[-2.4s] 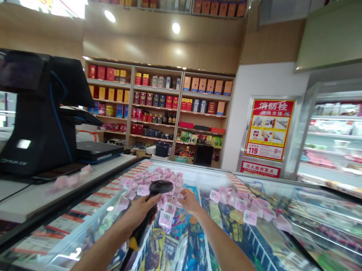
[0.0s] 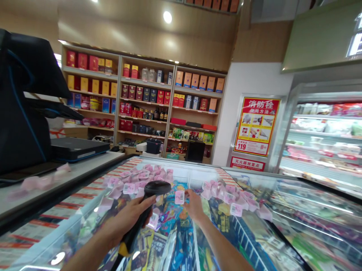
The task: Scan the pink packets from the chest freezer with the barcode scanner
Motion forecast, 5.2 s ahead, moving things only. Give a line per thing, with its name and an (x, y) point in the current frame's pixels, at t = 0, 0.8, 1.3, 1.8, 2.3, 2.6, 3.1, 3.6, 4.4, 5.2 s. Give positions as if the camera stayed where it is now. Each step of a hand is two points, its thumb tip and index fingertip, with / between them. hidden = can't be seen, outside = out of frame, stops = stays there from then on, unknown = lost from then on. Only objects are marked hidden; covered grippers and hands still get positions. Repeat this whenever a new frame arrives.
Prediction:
black and yellow barcode scanner: (147, 205) (169, 203) (141, 207) (133, 209) (159, 208) (164, 208) (180, 210) (199, 197) (214, 203) (214, 209)
small pink packet: (153, 220) (153, 220) (153, 220) (150, 221) (196, 193) (199, 193) (206, 192) (223, 194) hidden hidden
small pink packet: hidden hidden hidden hidden hidden hidden hidden hidden (166, 180) (183, 188)
left hand: (159, 195)/(153, 210) (179, 195)/(173, 212) (152, 197)/(146, 213) (147, 197)/(141, 217) (171, 199)/(165, 219) (175, 198)/(169, 218) (191, 199)/(188, 214) (201, 184)/(203, 195) (168, 188)/(172, 189) (181, 185)/(182, 186)

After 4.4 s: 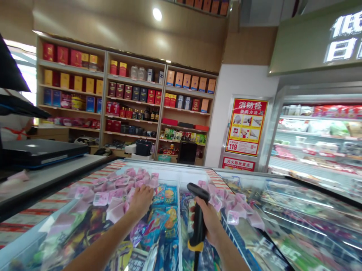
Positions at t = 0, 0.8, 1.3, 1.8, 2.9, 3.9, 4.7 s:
black and yellow barcode scanner: (199, 213) (198, 220) (220, 209) (251, 215) (215, 228) (233, 222) (208, 233)
small pink packet: (148, 187) (168, 195) (185, 192) (199, 190) hidden hidden hidden
small pink packet: hidden hidden hidden hidden (159, 192) (197, 195) hidden
small pink packet: hidden hidden hidden hidden hidden (140, 216) (147, 214)
left hand: (149, 196)/(155, 197) (165, 191)/(166, 192) unknown
right hand: (196, 196)/(195, 202) (195, 204)/(192, 214) (216, 194)/(215, 202) (245, 200)/(246, 208) (211, 209)/(206, 213) (227, 206)/(227, 220) (203, 214)/(200, 221)

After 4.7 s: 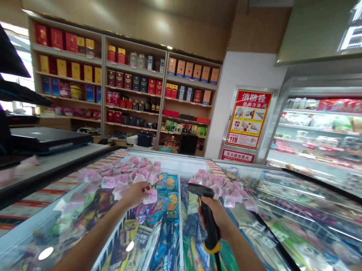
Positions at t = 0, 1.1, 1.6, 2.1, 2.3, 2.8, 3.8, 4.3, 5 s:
black and yellow barcode scanner: (206, 212) (207, 211) (200, 195) (224, 190) (215, 193) (200, 202) (205, 198) (207, 197) (196, 202)
small pink packet: (150, 196) (178, 181) (178, 181) hidden hidden hidden hidden hidden hidden
small pink packet: hidden hidden hidden hidden hidden (156, 174) (177, 179) (188, 182) hidden
left hand: (146, 195)/(150, 193) (175, 179)/(175, 180) (176, 179)/(175, 180) unknown
right hand: (202, 196)/(199, 203) (204, 194)/(199, 201) (197, 182)/(196, 191) (218, 179)/(219, 188) (209, 183)/(211, 190) (194, 189)/(195, 201) (201, 185)/(199, 194) (203, 186)/(202, 196) (191, 189)/(191, 200)

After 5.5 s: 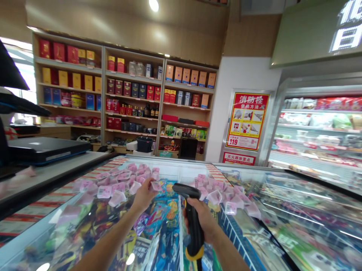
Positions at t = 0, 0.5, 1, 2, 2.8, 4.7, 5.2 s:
black and yellow barcode scanner: (192, 215) (198, 208) (204, 204) (186, 212) (203, 202) (201, 205) (196, 208)
small pink packet: (156, 186) (165, 187) (189, 188) hidden hidden hidden hidden
small pink packet: hidden hidden hidden (150, 183) (171, 186) hidden hidden
left hand: (155, 192)/(155, 182) (164, 191)/(164, 181) (186, 195)/(187, 187) (146, 187)/(147, 176) (170, 188)/(169, 186) (179, 186)/(176, 185) (156, 184)/(159, 180)
right hand: (189, 198)/(184, 206) (196, 192)/(193, 199) (202, 189)/(199, 195) (183, 196)/(178, 203) (200, 188)/(197, 194) (198, 190)/(195, 197) (193, 193)/(190, 201)

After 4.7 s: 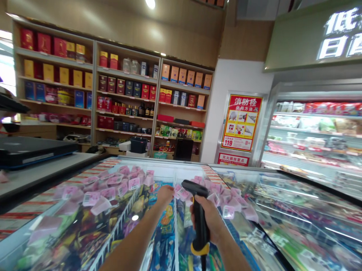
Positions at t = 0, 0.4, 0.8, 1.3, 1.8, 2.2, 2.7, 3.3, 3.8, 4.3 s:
black and yellow barcode scanner: (199, 212) (193, 215) (184, 221) (182, 224) (194, 213) (194, 214) (181, 220) (164, 226) (192, 211) (194, 212)
small pink packet: hidden hidden (123, 185) (149, 185) (165, 188) (176, 191) hidden hidden hidden hidden
small pink packet: hidden hidden hidden hidden hidden hidden (111, 187) (129, 191) (151, 194) (175, 196)
left hand: (174, 189)/(172, 188) (150, 188)/(153, 184) (122, 188)/(126, 187) (145, 187)/(148, 188) unknown
right hand: (196, 195)/(193, 202) (190, 199)/(187, 207) (180, 205)/(177, 220) (178, 207)/(175, 217) (190, 197)/(187, 205) (191, 196)/(187, 203) (178, 203)/(175, 217) (161, 208)/(158, 222) (188, 196)/(186, 205) (192, 197)/(187, 206)

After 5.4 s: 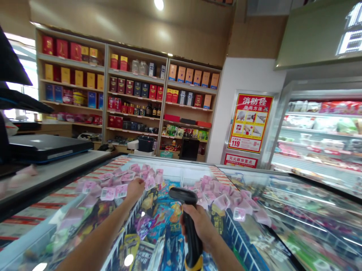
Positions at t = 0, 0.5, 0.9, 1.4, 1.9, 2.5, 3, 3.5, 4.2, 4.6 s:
black and yellow barcode scanner: (188, 221) (194, 220) (203, 212) (201, 214) (187, 216) (182, 226) (199, 213) (197, 216) (190, 220) (189, 220)
small pink packet: (143, 183) (160, 185) (173, 191) (187, 199) hidden hidden hidden hidden hidden hidden
small pink packet: hidden hidden hidden hidden (124, 189) (147, 182) (167, 194) (179, 195) (177, 204) (177, 204)
left hand: (142, 183)/(144, 185) (152, 184)/(155, 185) unknown
right hand: (184, 204)/(181, 217) (189, 202)/(187, 217) (200, 195)/(197, 205) (197, 197)/(193, 204) (183, 200)/(180, 211) (175, 209)/(173, 223) (196, 196)/(192, 207) (192, 199)/(189, 211) (185, 204)/(182, 212) (184, 204)/(182, 215)

